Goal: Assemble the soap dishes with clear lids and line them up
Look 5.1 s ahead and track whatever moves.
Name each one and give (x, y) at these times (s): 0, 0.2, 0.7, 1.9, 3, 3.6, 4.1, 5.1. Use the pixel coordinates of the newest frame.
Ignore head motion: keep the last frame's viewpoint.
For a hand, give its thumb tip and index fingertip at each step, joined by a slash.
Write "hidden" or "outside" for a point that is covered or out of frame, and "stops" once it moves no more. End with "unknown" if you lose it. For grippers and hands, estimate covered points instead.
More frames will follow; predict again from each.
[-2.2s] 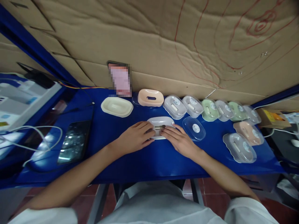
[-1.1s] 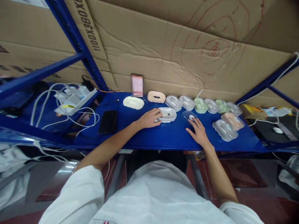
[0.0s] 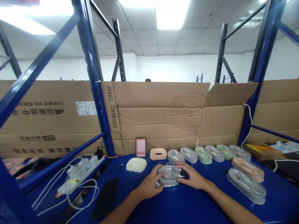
clear lid with sticker: (172, 171) (173, 172) (173, 174) (170, 172) (168, 177) (169, 178) (170, 175) (179, 168)
right hand: (179, 182)/(175, 168) (178, 185)/(174, 169) (177, 184)/(174, 170) (177, 188)/(172, 171) (177, 186)/(169, 175) (177, 187)/(169, 174) (177, 190)/(169, 174) (183, 175)/(180, 167)

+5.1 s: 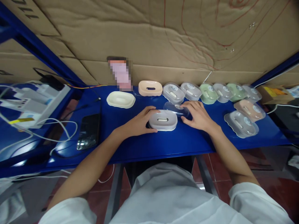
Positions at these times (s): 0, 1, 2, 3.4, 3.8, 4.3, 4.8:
grey soap dish: (163, 120) (164, 121) (163, 120) (198, 88) stops
clear lid with sticker: (177, 108) (177, 109) (163, 116) (199, 84) stops
cream soap dish base: (121, 100) (121, 100) (121, 100) (152, 113) (158, 117) hidden hidden
peach slotted soap dish insert: (150, 88) (150, 88) (150, 88) (160, 102) (158, 109) (161, 116) (162, 115)
clear lid with sticker: hidden hidden hidden (144, 92) (144, 92) (145, 92) (160, 111)
left hand: (157, 132)/(160, 113) (157, 129)/(160, 118) (158, 129)/(160, 118) (148, 118)/(150, 104) (152, 119)/(154, 112) (143, 103)/(147, 94) (157, 116)/(159, 108)
right hand: (181, 117)/(179, 108) (179, 119)/(176, 105) (171, 129)/(166, 115) (167, 111)/(165, 108) (166, 118)/(161, 114) (166, 124)/(168, 122) (166, 123)/(166, 102)

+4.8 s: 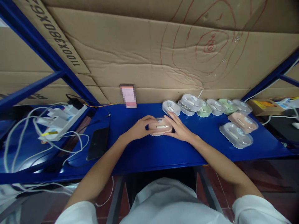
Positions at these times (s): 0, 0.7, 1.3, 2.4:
clear lid with sticker: (192, 100) (192, 100) (192, 100) (186, 104)
peach slotted soap dish insert: (160, 128) (160, 127) (155, 123) (154, 121)
clear lid with sticker: (160, 124) (160, 124) (153, 120) (146, 112)
left hand: (157, 129)/(158, 121) (158, 136)/(157, 128) (153, 129)/(152, 123) (155, 129)/(158, 124)
right hand: (165, 134)/(164, 116) (165, 134)/(161, 121) (174, 121)/(172, 109) (182, 112)/(184, 106)

